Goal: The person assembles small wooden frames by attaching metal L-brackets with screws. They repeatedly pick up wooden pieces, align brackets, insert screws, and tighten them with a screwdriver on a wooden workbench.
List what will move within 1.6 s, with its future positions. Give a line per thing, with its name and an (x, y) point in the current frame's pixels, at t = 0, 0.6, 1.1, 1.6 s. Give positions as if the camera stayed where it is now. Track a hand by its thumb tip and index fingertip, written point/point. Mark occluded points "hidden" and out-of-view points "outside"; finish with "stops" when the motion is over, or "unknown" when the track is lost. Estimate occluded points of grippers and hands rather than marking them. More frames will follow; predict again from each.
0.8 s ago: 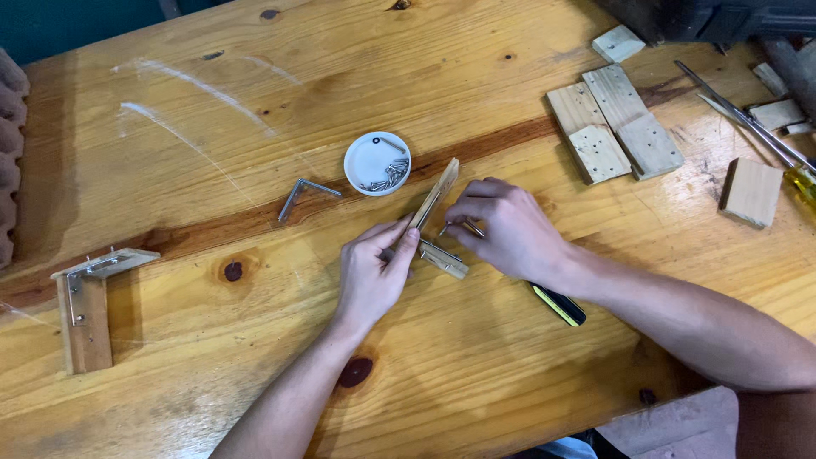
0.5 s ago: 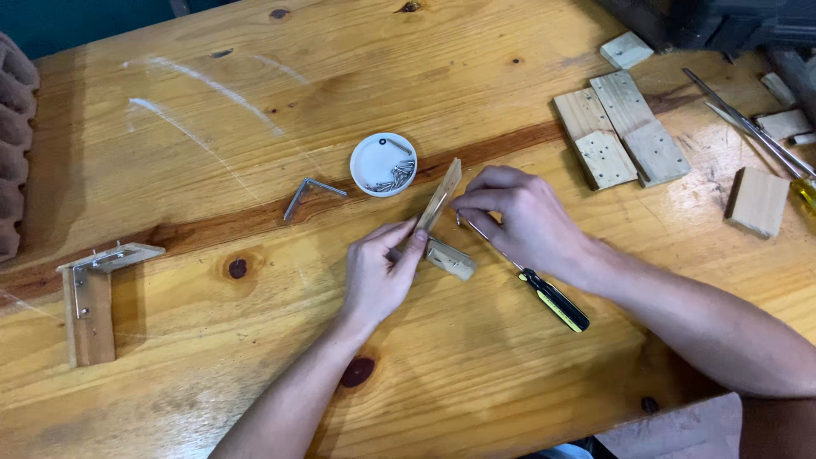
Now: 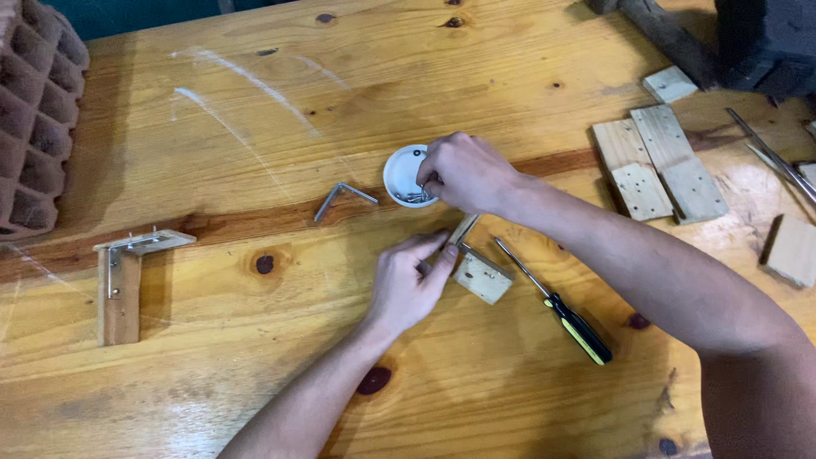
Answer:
long wooden plank with holes: (462, 231) (459, 218) (477, 227) (585, 194)
left hand: (454, 249)/(455, 233) (438, 241)/(448, 240) (427, 220)/(435, 206) (533, 190)/(533, 161)
right hand: (431, 186)/(429, 188) (485, 181)/(475, 180) (523, 242)/(525, 202) (599, 247)/(638, 203)

